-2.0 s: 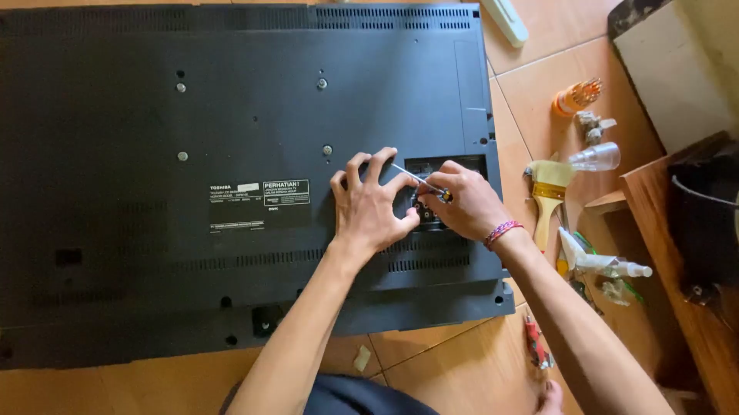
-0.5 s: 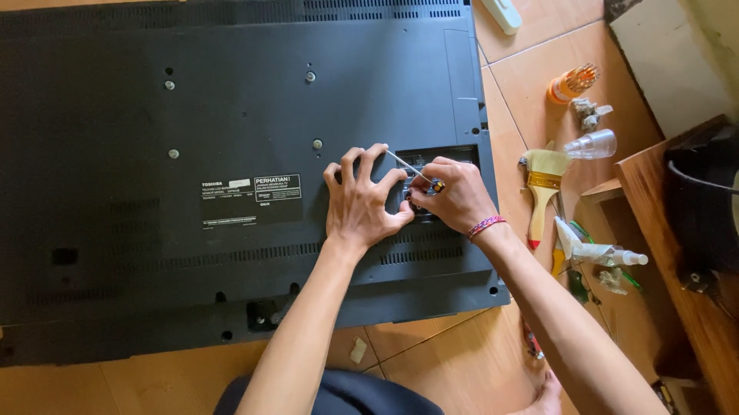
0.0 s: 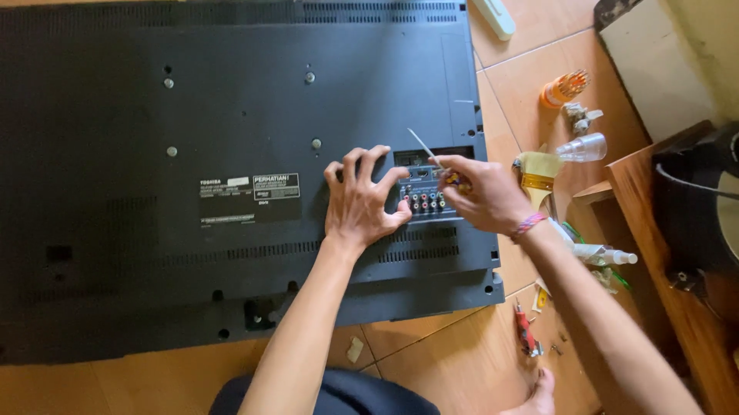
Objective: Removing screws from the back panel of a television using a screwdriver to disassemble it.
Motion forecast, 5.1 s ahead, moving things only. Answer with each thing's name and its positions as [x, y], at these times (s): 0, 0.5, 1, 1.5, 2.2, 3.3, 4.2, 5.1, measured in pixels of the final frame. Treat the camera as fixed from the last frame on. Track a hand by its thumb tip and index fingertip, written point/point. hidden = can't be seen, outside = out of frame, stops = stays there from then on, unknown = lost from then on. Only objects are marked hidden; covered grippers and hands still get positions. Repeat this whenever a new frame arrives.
yellow and black screwdriver: [443, 169] [463, 196] [460, 193] [429, 184] hidden hidden hidden hidden
right hand: [442, 189]/[432, 162] [459, 208]/[453, 198] [459, 206]/[453, 197] [457, 199]/[444, 199] [431, 170]/[434, 172] [436, 186]/[443, 194] [444, 185]/[453, 202] [439, 189]/[449, 198]

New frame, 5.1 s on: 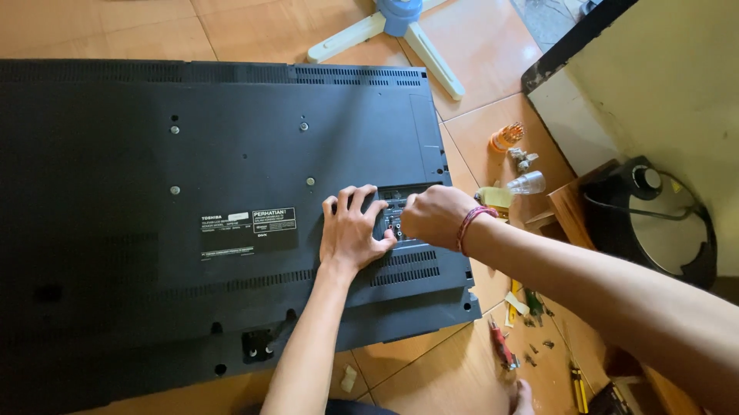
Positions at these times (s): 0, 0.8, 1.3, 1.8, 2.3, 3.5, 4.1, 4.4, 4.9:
yellow and black screwdriver: hidden hidden hidden hidden hidden hidden [477, 255] [498, 276] [527, 265]
left hand: [386, 233]/[385, 207] [386, 234]/[384, 207] [386, 232]/[384, 206] [385, 233]/[384, 211] [386, 234]/[383, 201] [385, 234]/[385, 211] [406, 244]/[395, 213] [398, 251]/[386, 222] [397, 294]/[383, 242]
right hand: [418, 218]/[427, 225] [416, 218]/[426, 227] [412, 218]/[417, 217] [413, 211]/[422, 217] [416, 212]/[429, 222] [413, 209]/[427, 220] [502, 279]/[491, 261] [510, 292]/[508, 277] [536, 281]/[529, 263]

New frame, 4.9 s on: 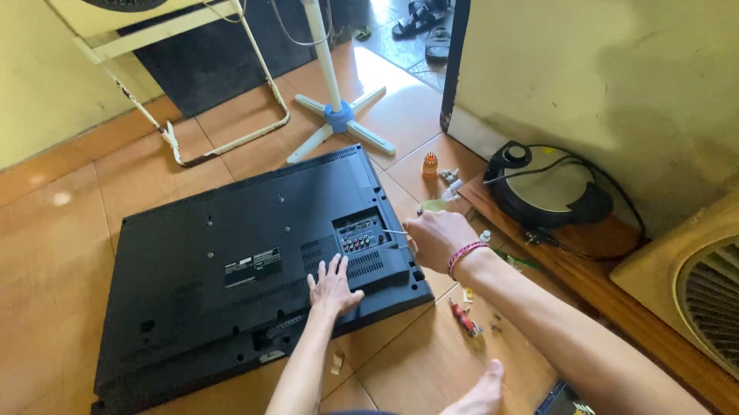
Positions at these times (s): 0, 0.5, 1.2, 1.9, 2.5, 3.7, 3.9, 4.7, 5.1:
yellow and black screwdriver: [406, 233] [403, 242] [384, 222] [367, 219] [364, 225] [358, 227] [357, 238] hidden hidden
left hand: [361, 294]/[346, 260] [359, 309]/[350, 283] [359, 255]/[350, 240] [346, 269]/[346, 243] [348, 257]/[344, 243] stops
right hand: [415, 241]/[409, 231] [414, 248]/[407, 239] [394, 225]/[391, 222] [372, 221]/[370, 221] [368, 226]/[370, 228] [364, 224]/[367, 227] [368, 239]/[372, 241] stops

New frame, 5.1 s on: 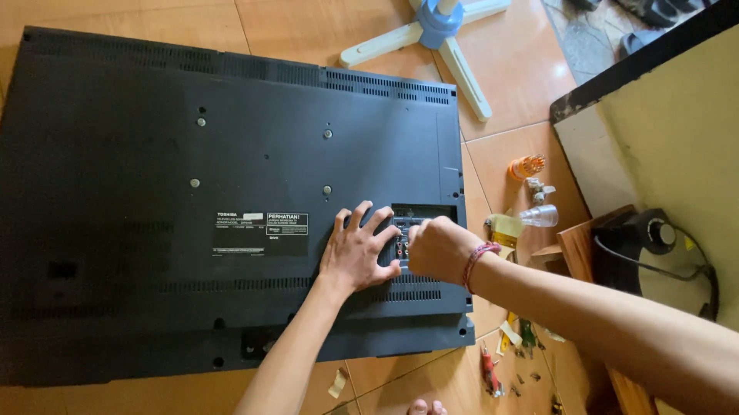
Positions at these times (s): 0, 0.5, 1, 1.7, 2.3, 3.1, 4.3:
yellow and black screwdriver: hidden hidden hidden hidden [499, 358] [542, 408] [541, 398]
left hand: [397, 263]/[392, 239] [397, 265]/[392, 239] [396, 266]/[394, 240] [399, 264]/[396, 238] [384, 247]/[393, 234] [391, 241]/[392, 203] [391, 244]/[396, 205]
right hand: [425, 247]/[431, 254] [422, 226]/[420, 243] [432, 245]/[438, 244] [425, 239]/[434, 249] [494, 361]/[491, 355] [531, 393]/[535, 390] [526, 384]/[524, 383]

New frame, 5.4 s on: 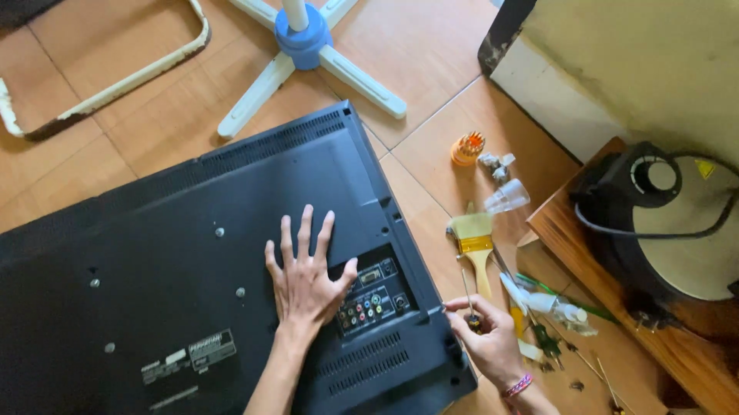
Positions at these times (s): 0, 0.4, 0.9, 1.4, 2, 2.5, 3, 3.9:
yellow and black screwdriver: [472, 316] [476, 300] [474, 292] [471, 279] [438, 220] [392, 125] [365, 106] [359, 109]
small dark screw: [443, 308] [449, 294] [446, 287] [446, 276] [413, 216] [370, 120] hidden hidden
left hand: [352, 263]/[331, 215] [363, 240]/[340, 194] [367, 190]/[338, 142] [364, 155]/[331, 106] [343, 130]/[300, 109] stops
right hand: [447, 316]/[445, 311] [452, 298]/[448, 295] [450, 291]/[447, 288] [449, 279]/[446, 276] [417, 218]/[414, 215] [372, 122]/[372, 117] [349, 116]/[347, 109] [346, 111]/[347, 114]

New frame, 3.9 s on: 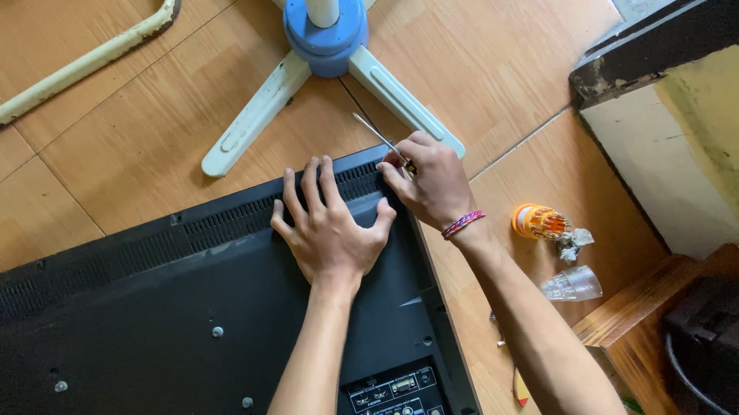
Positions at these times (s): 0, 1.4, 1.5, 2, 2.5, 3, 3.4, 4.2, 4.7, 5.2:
yellow and black screwdriver: [404, 161] [411, 151] [412, 153] [429, 156] [436, 234] [446, 292] [464, 325] [443, 276] [497, 312] [491, 319]
black Toshiba flat-screen television: [208, 346] [208, 346] [208, 346] [197, 373] outside outside outside outside stops
left hand: [381, 204]/[329, 158] [380, 206]/[327, 160] [381, 206]/[326, 159] [382, 209]/[329, 159] [395, 291]/[354, 236] [393, 296]/[354, 245] [394, 320]/[361, 271] [396, 329]/[363, 275] [398, 327]/[369, 275] [400, 328]/[361, 280]
right hand: [386, 163]/[387, 166] [390, 160]/[389, 161] [389, 160]/[387, 162] [389, 159]/[411, 151] [396, 239]/[408, 215] [421, 298]/[418, 262] [435, 324]/[431, 292] [420, 286]/[411, 259] [503, 322]/[485, 300] [486, 332]/[478, 314]

